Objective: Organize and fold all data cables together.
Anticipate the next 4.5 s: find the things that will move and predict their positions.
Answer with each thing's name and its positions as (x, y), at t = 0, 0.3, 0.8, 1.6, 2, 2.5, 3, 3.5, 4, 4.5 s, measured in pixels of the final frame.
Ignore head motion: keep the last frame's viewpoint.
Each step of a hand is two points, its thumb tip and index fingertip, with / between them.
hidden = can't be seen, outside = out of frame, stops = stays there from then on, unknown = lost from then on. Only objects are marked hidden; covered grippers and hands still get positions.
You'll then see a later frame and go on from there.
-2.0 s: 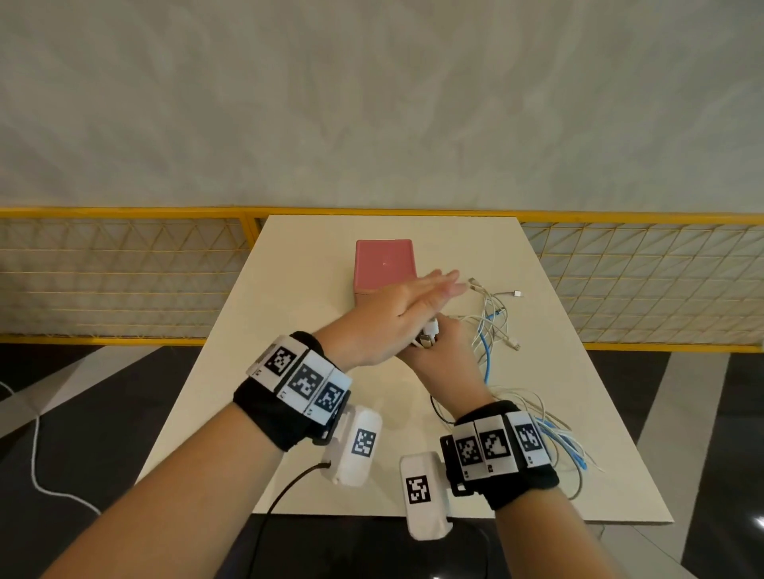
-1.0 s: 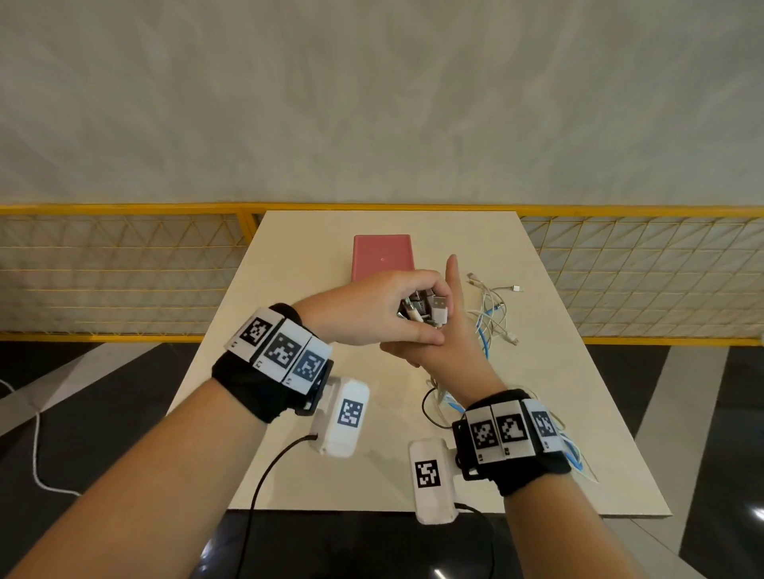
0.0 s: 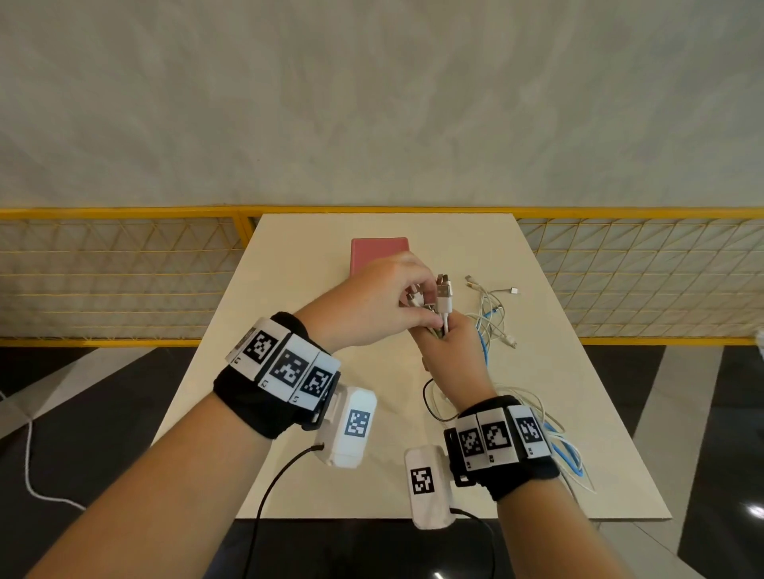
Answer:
bundle of white, blue and black data cables: (483, 356) (485, 358) (476, 350) (448, 362) (421, 292) (384, 294) (374, 294) (343, 280) (311, 286) (356, 310)
left hand: (443, 316)/(435, 302) (439, 281)/(440, 275) (476, 284)/(442, 298) (424, 352)/(418, 303) (366, 258)/(363, 293) (413, 274)/(420, 260) (403, 273)/(423, 273) (312, 217)/(332, 235) (280, 186)/(288, 238) (387, 300)/(358, 328)
right hand: (412, 318)/(425, 337) (412, 320)/(430, 344) (417, 303)/(419, 280) (396, 332)/(389, 326) (423, 299)/(427, 321) (387, 313)/(382, 319) (369, 326)/(357, 316) (383, 328)/(384, 334) (389, 330)/(389, 344) (393, 297)/(379, 290)

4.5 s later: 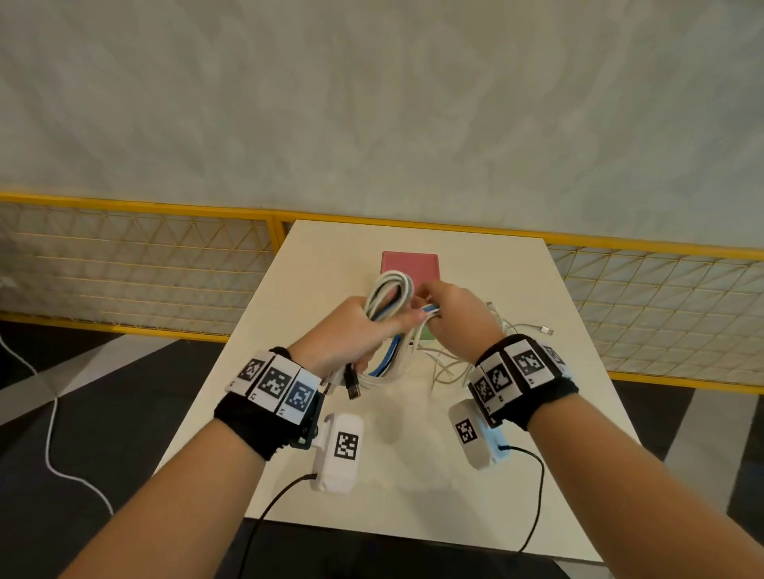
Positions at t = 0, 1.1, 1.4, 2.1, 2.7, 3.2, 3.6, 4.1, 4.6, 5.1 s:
bundle of white, blue and black data cables: (392, 322) (393, 308) (392, 307) (388, 300) (346, 260) (390, 305) (396, 307) (363, 293) (370, 296) (334, 279)
left hand: (426, 316)/(395, 341) (397, 281)/(379, 317) (424, 283)/(395, 323) (396, 267)/(404, 301) (375, 214)/(366, 253) (425, 288)/(415, 314) (431, 310)/(403, 319) (374, 257)/(368, 283) (401, 258)/(392, 299) (346, 243)/(345, 256)
right hand: (427, 313)/(414, 305) (424, 295)/(410, 293) (409, 287)/(398, 281) (394, 336)/(413, 289) (392, 321)/(383, 318) (419, 306)/(413, 309) (435, 287)/(414, 262) (415, 302)/(413, 317) (382, 292)/(380, 281) (385, 340)/(373, 289)

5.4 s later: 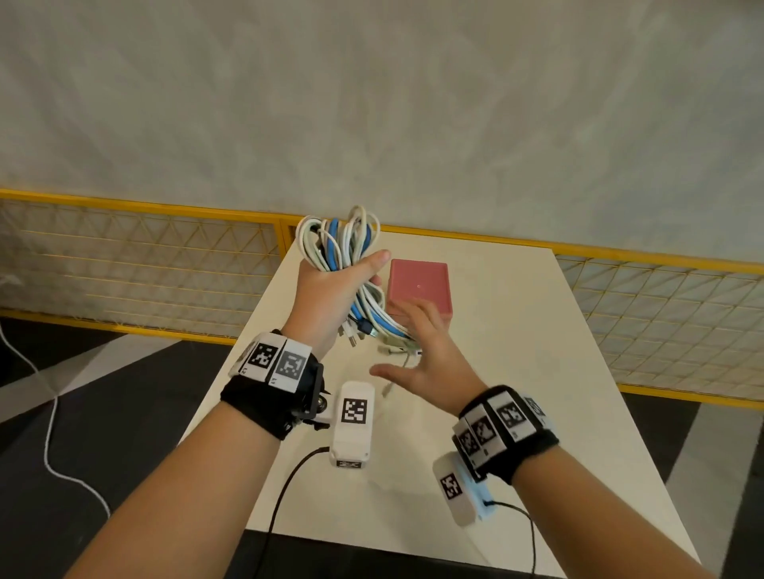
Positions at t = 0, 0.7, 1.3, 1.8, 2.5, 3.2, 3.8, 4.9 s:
bundle of white, blue and black data cables: (352, 275) (391, 332) (389, 332) (372, 325) (382, 310) (343, 275) (369, 316) (366, 325)
left hand: (384, 253)/(373, 257) (425, 325)/(405, 340) (409, 347)/(399, 344) (407, 312)/(400, 323) (417, 310)/(407, 298) (377, 265)/(367, 260) (401, 318)/(396, 309) (380, 343)/(371, 333)
right hand: (373, 365)/(386, 309) (417, 324)/(412, 327) (400, 335)/(422, 246) (426, 309)/(428, 330) (408, 289)/(378, 291) (407, 333)/(394, 336) (407, 325)/(397, 306) (451, 352)/(441, 334)

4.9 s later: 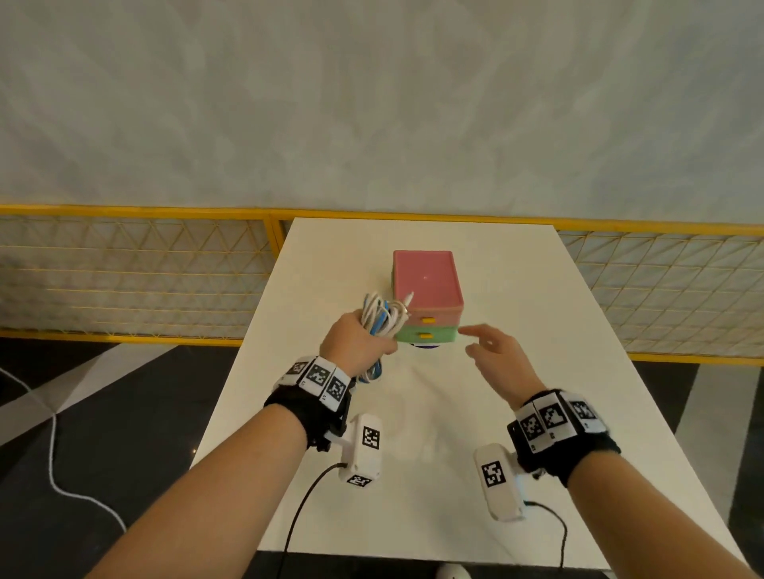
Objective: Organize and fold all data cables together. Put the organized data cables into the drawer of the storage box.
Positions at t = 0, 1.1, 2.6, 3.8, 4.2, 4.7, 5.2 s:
bundle of white, blue and black data cables: (380, 328) (427, 306) (438, 346) (434, 337) stops
green drawer with yellow handle: (426, 335) (433, 341) (434, 362) stops
left hand: (396, 346)/(385, 336) (417, 324)/(416, 303) (430, 355)/(429, 352) (431, 364)/(415, 335) (434, 356)/(410, 325) (439, 373)/(410, 329) (430, 351)/(414, 336)
right hand: (472, 349)/(458, 330) (437, 351)/(445, 347) (451, 375)/(442, 331) (453, 378)/(438, 334) (446, 377)/(440, 333) (436, 376)/(428, 331) (448, 374)/(441, 332)

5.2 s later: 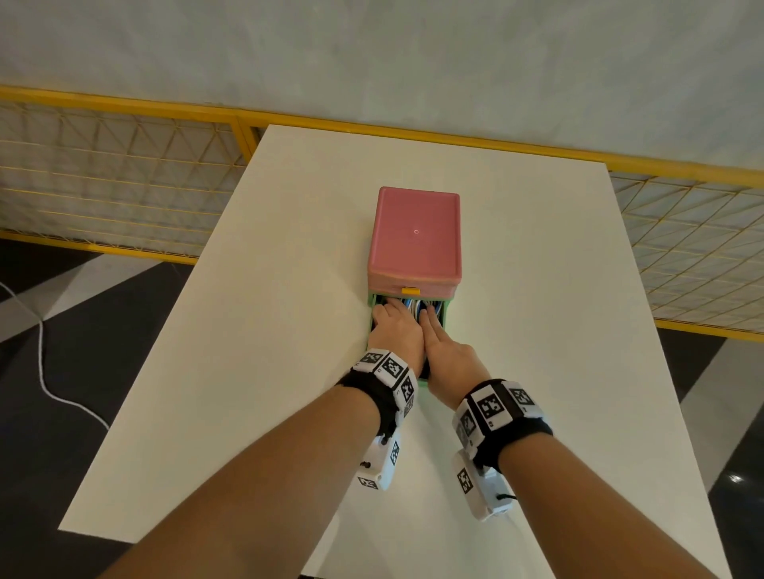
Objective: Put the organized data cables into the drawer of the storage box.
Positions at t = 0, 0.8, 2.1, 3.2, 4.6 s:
bundle of white, blue and black data cables: (415, 313) (412, 323) (419, 328) (404, 317) (414, 304)
green drawer with yellow handle: (412, 341) (412, 341) (412, 341) (406, 329) (413, 311)
left hand: (408, 331)/(391, 306) (422, 352)/(417, 349) (425, 359)/(428, 344) (360, 283)/(411, 248) (362, 286)/(411, 247)
right hand: (426, 362)/(426, 307) (437, 372)/(423, 342) (431, 371)/(430, 361) (445, 372)/(433, 349) (415, 347)/(404, 301)

